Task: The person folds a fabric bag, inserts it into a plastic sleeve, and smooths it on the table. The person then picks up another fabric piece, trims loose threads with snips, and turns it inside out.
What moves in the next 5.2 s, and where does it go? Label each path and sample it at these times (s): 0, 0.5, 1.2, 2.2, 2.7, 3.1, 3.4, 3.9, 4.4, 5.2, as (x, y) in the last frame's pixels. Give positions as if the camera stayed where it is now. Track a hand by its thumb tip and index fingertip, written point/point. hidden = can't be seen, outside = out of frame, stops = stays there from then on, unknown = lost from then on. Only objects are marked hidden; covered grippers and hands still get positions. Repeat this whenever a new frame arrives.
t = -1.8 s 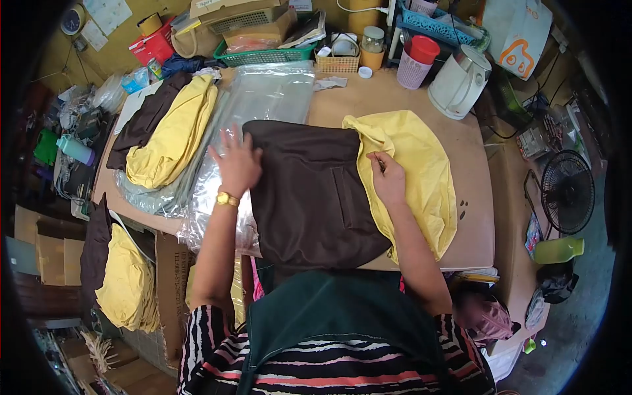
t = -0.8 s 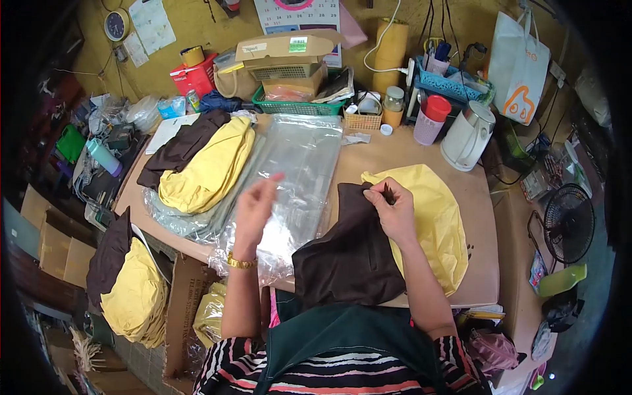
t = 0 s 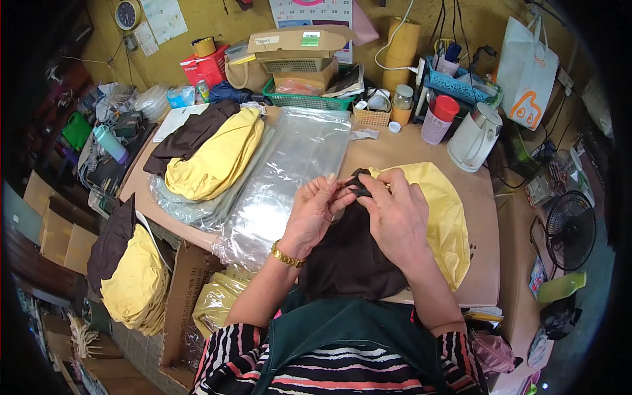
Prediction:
brown and yellow fabric bag: (375, 252) (378, 248) (408, 221) (403, 212) (403, 212) (403, 212) (418, 203) (421, 203) (413, 204) (413, 202)
small thread snips: (359, 188) (373, 193) hidden (352, 227) (347, 225) hidden hidden hidden (365, 234) (377, 231)
left hand: (329, 175)/(340, 187) (329, 172)/(333, 187) (358, 214)/(347, 208) (328, 221)/(335, 231) (329, 223)/(334, 231) (309, 216)/(319, 220) (352, 216)/(335, 198) (336, 253)/(336, 260) (337, 237)/(345, 239) (338, 244)/(345, 249)
right hand: (367, 201)/(368, 180) (355, 200)/(370, 187) (414, 191)/(425, 177) (356, 232)/(359, 222) (353, 230)/(357, 222) (362, 218)/(375, 200) (386, 199)/(401, 189) (395, 192)/(408, 184) (371, 241)/(372, 227) (376, 233)/(379, 221)

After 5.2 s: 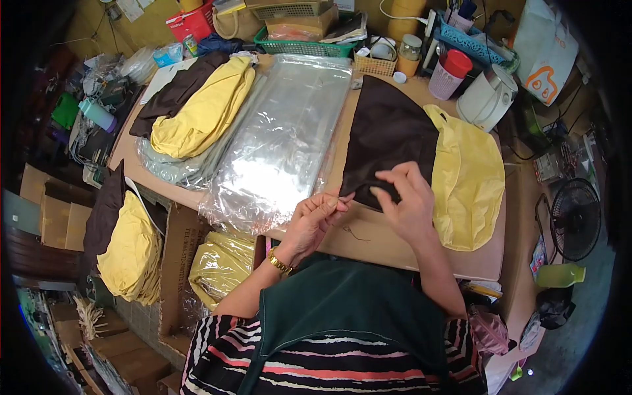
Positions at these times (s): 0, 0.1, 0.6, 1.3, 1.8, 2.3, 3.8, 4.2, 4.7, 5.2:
brown and yellow fabric bag: (425, 158) (423, 161) (425, 162) (430, 159) (432, 175) (428, 176) (426, 195) (416, 200) (445, 169) (436, 119)
small thread snips: (380, 189) (369, 196) (359, 200) hidden hidden (377, 192) hidden (400, 152) hidden hidden
left hand: (334, 202)/(343, 208) (334, 200)/(343, 206) (340, 204)/(349, 208) (297, 242)/(303, 228) (361, 195)/(346, 201) (341, 187)/(335, 204) (279, 113)/(293, 126) (355, 144)/(350, 125) (279, 195)/(283, 203) (350, 126)/(328, 101)
right hand: (379, 190)/(382, 177) (374, 201)/(375, 187) (367, 204)/(376, 206) (398, 172)/(411, 158) (404, 196)/(417, 180) (378, 201)/(381, 185) (389, 138)/(396, 139) (383, 145)/(388, 144) (536, 112)/(532, 110) (485, 5)/(480, 3)

